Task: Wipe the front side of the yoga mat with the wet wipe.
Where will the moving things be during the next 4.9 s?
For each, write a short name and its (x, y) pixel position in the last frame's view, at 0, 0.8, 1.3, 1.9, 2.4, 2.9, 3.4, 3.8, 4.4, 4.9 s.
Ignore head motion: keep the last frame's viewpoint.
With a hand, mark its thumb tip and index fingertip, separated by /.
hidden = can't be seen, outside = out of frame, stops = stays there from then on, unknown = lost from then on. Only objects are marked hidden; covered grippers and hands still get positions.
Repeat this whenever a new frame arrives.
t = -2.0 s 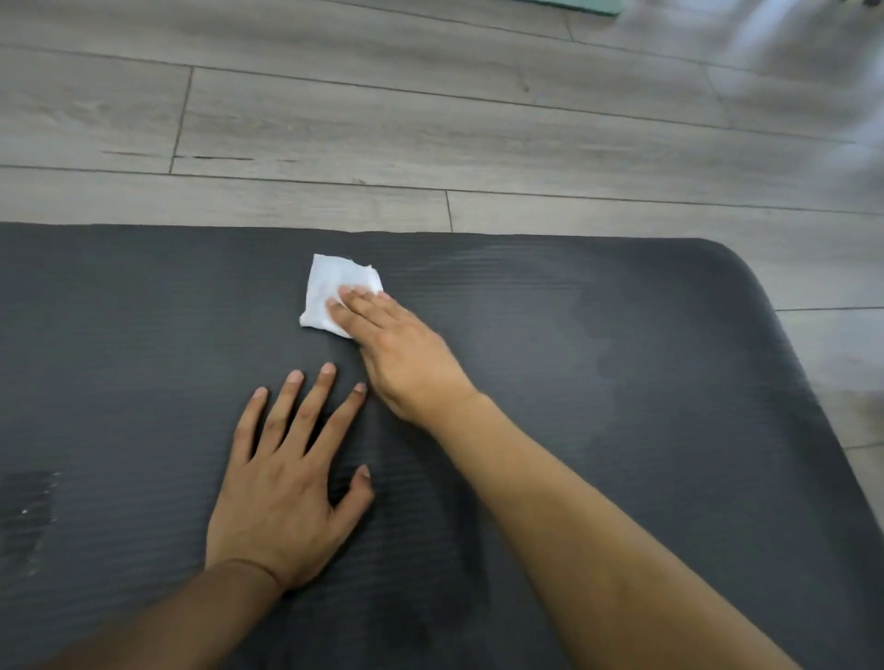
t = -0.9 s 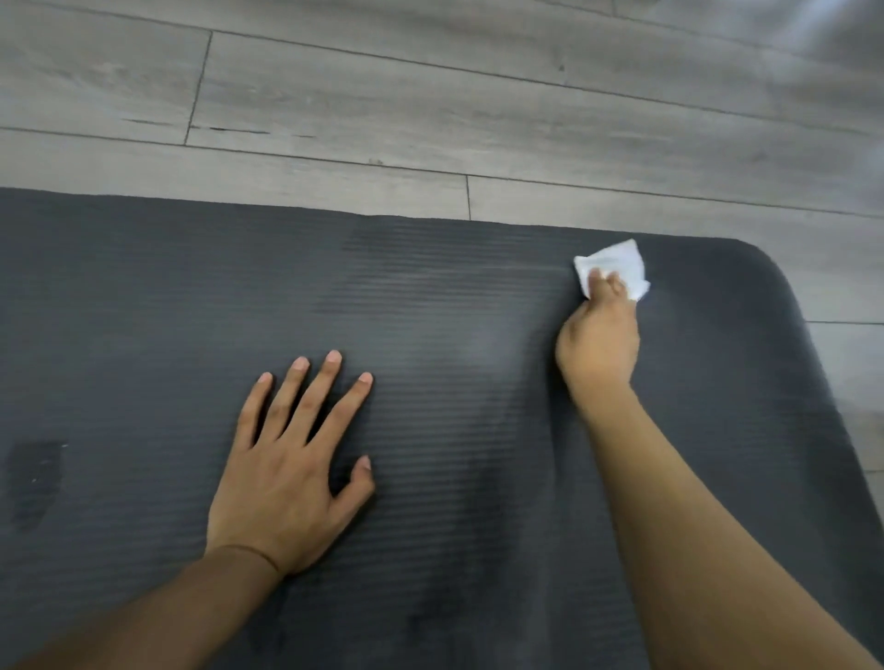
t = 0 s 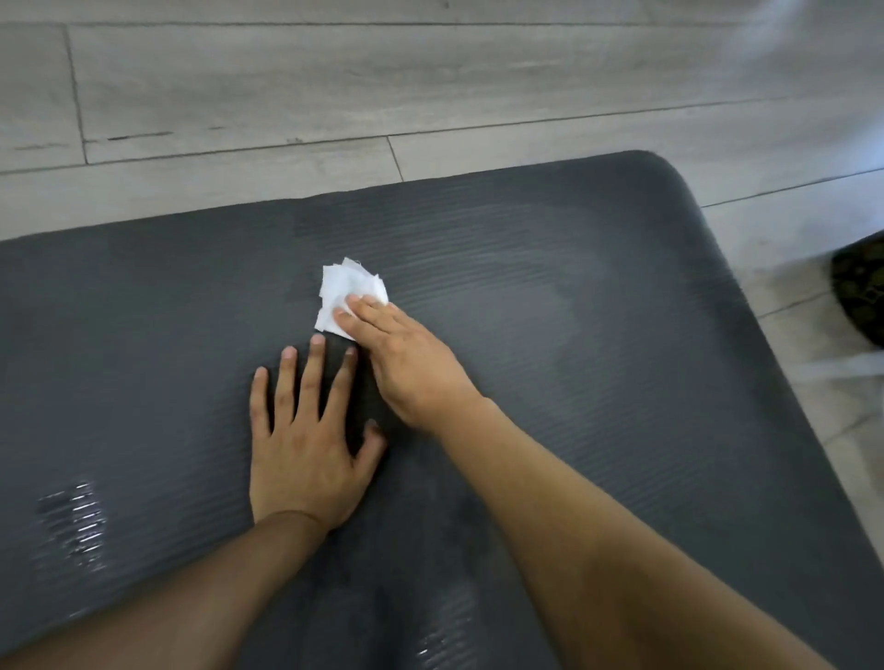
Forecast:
white wet wipe: (349, 298) (420, 314) (439, 332) (592, 329) (641, 329) (604, 342) (630, 357) (455, 518) (471, 530) (594, 417)
left hand: (368, 421)/(340, 357) (371, 421)/(344, 353) (400, 487)/(364, 428) (403, 489)/(366, 425) (403, 484)/(365, 422) (404, 485)/(367, 422) (404, 489)/(367, 424) (405, 491)/(368, 424) (405, 491)/(368, 425) (406, 499)/(364, 431)
right hand: (375, 346)/(345, 309) (451, 358)/(421, 324) (445, 392)/(422, 353) (558, 386)/(545, 341) (640, 366)/(630, 329) (612, 387)/(591, 348) (651, 408)/(635, 361) (504, 559)/(461, 527) (502, 575)/(470, 539) (569, 481)/(553, 441)

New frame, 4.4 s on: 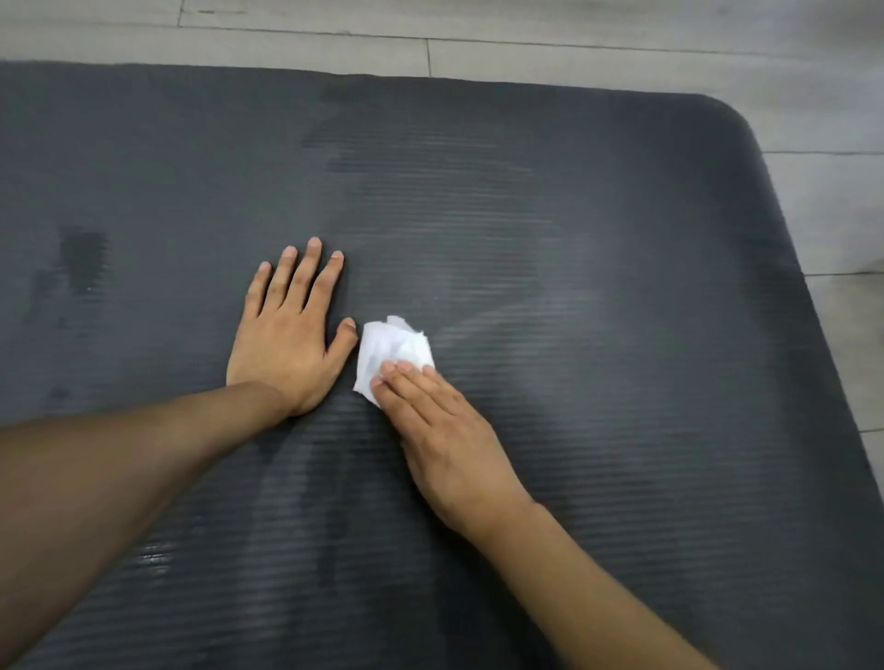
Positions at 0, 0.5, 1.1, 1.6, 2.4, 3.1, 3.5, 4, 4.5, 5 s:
white wet wipe: (392, 359) (552, 292) (391, 288) (522, 193) (507, 343) (565, 437) (558, 537) (402, 557) outside outside
left hand: (346, 317)/(329, 254) (343, 322)/(324, 261) (300, 468)/(290, 396) (305, 458)/(296, 387) (288, 466)/(295, 385) outside outside outside outside outside
right hand: (413, 411)/(391, 370) (515, 359)/(506, 314) (394, 366)/(367, 329) (530, 239)/(514, 201) (522, 409)/(500, 364) (561, 507)/(543, 449) (568, 602)/(545, 537) (415, 642)/(399, 574) outside outside

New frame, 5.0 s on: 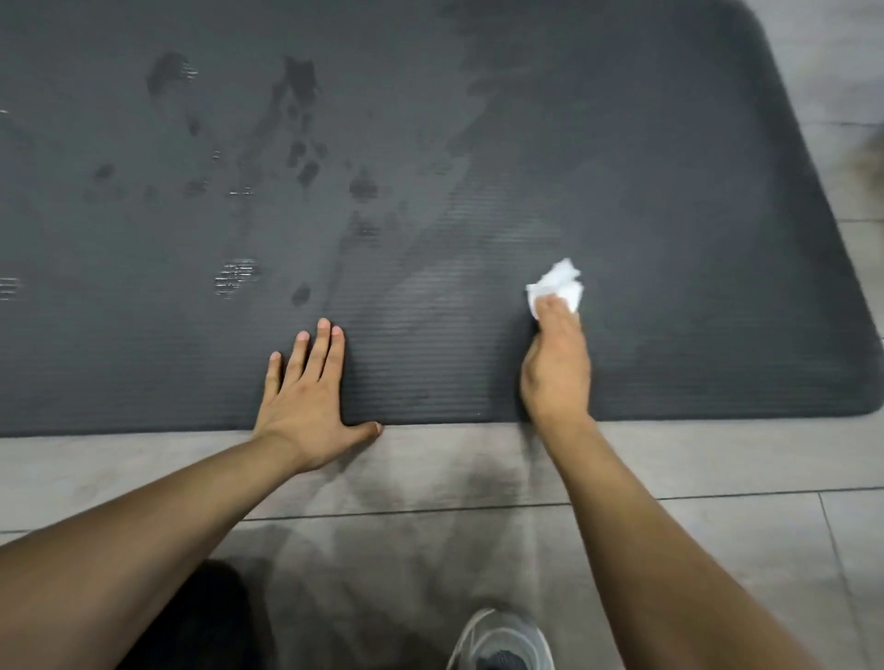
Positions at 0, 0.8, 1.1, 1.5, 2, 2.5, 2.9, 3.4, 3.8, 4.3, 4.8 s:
white wet wipe: (555, 289) (404, 378) (645, 363) (410, 388) (459, 316) (554, 233) (498, 181) (463, 74) (462, 73) outside outside
left hand: (385, 418)/(331, 322) (385, 418)/(333, 323) (384, 418)/(333, 326) (384, 415)/(333, 324) (401, 410)/(335, 325) (377, 289)/(365, 254) (357, 161)/(348, 133) (359, 164)/(355, 127) (363, 167)/(355, 136) (289, 41)/(292, 20) (288, 41)/(292, 20)
right hand: (549, 332)/(540, 305) (424, 421)/(404, 387) (645, 430)/(640, 382) (449, 427)/(425, 393) (452, 353)/(441, 328) (527, 283)/(516, 253) (532, 211)/(513, 183) (457, 119)/(458, 82) (457, 103)/(464, 72) outside outside

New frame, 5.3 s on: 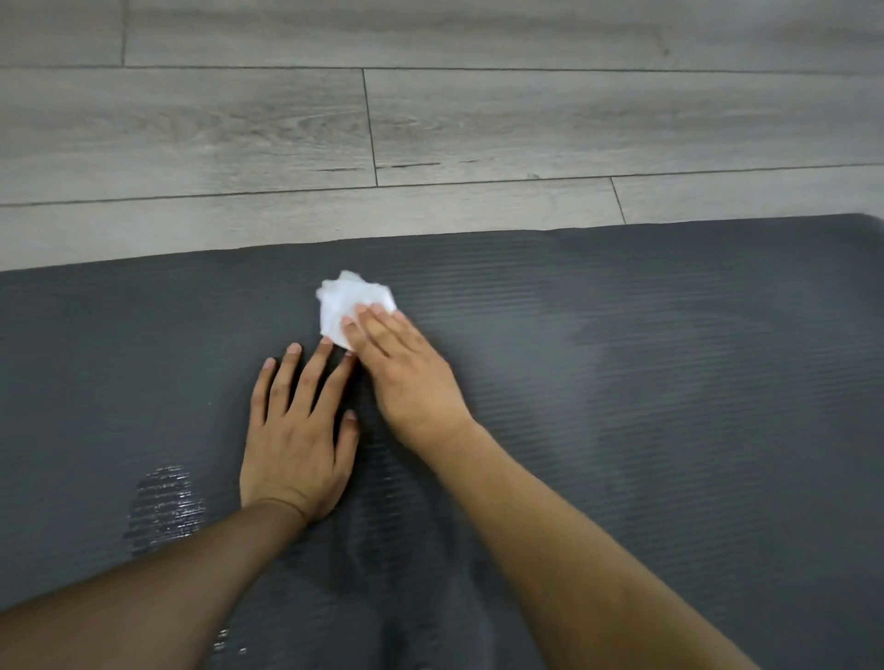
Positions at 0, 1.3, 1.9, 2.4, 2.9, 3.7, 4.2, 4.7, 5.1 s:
white wet wipe: (354, 308) (374, 386) (409, 400) (648, 377) (710, 396) (411, 432) (455, 425) (671, 453) outside
left hand: (343, 408)/(339, 353) (339, 408)/(334, 356) (338, 409)/(335, 355) outside/(343, 609) (366, 667)/(343, 600) outside/(342, 606) (363, 665)/(335, 621) outside outside
right hand: (400, 352)/(379, 317) (397, 445)/(372, 403) (424, 463)/(406, 413) (618, 436)/(617, 380) (713, 458)/(707, 407) (428, 476)/(409, 435) (450, 492)/(429, 444) (671, 520)/(662, 460) outside

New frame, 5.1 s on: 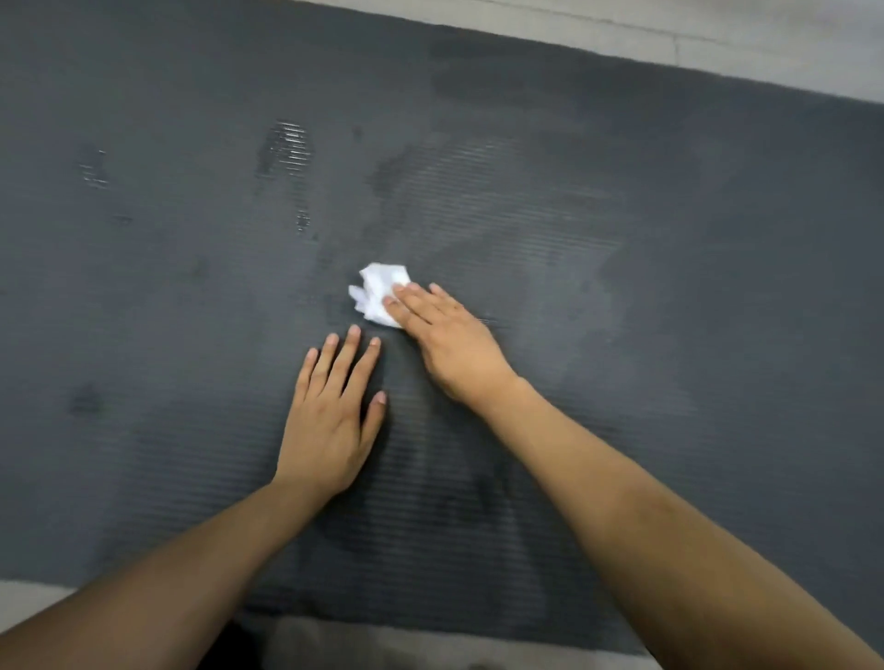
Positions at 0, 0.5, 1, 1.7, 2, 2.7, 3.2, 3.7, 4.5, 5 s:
white wet wipe: (381, 294) (426, 319) (547, 287) (497, 351) (643, 306) (407, 406) (476, 489) (550, 594) (258, 461) (354, 399)
left hand: (376, 392)/(368, 343) (376, 389)/(366, 342) (375, 389)/(365, 338) (375, 388)/(371, 336) (366, 434)/(375, 333) (347, 470)/(370, 349) (336, 469)/(367, 359) (339, 465)/(361, 359) (237, 395)/(257, 341) (203, 393)/(236, 348)
right hand: (419, 333)/(392, 304) (459, 369)/(434, 334) (556, 321)/(543, 291) (517, 421)/(495, 377) (651, 358)/(640, 319) (386, 480)/(396, 429) (452, 556)/(474, 506) (488, 644)/(530, 595) (238, 539)/(251, 479) (340, 458)/(353, 405)

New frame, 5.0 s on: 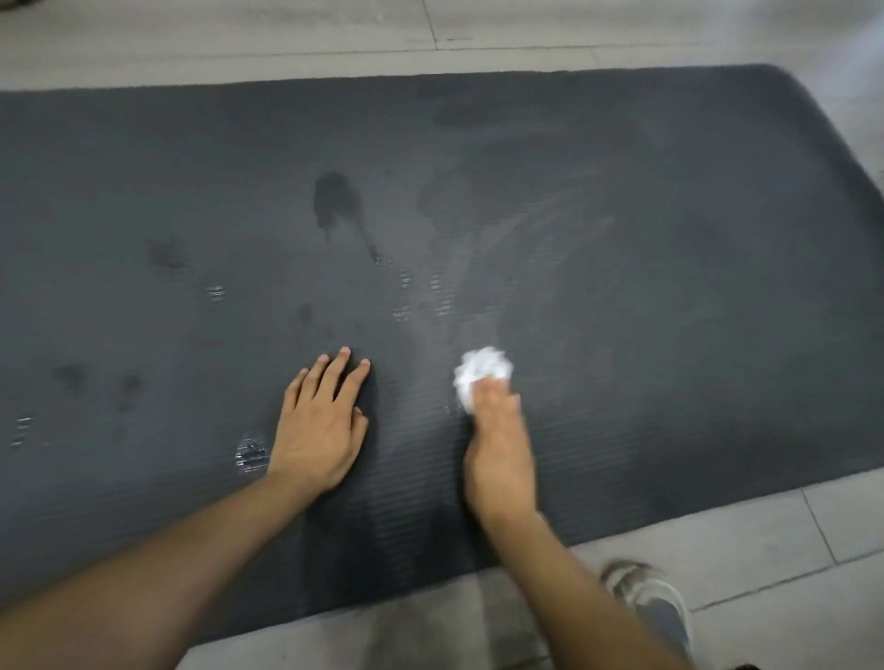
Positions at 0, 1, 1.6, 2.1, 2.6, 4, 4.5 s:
white wet wipe: (482, 377) (458, 154) (351, 73) (483, 84) (497, 95) (510, 107) (324, 149)
left hand: (356, 413)/(359, 372) (334, 183)/(321, 151) (334, 189)/(323, 158) (333, 188)/(320, 155) (333, 188)/(320, 152) (308, 275)/(277, 247) (307, 287)/(278, 250)
right hand: (491, 427)/(482, 383) (476, 158)/(457, 144) (356, 108)/(353, 77) (464, 125)/(471, 96) (496, 132)/(497, 111) (507, 147)/(508, 120) (378, 168)/(361, 153)

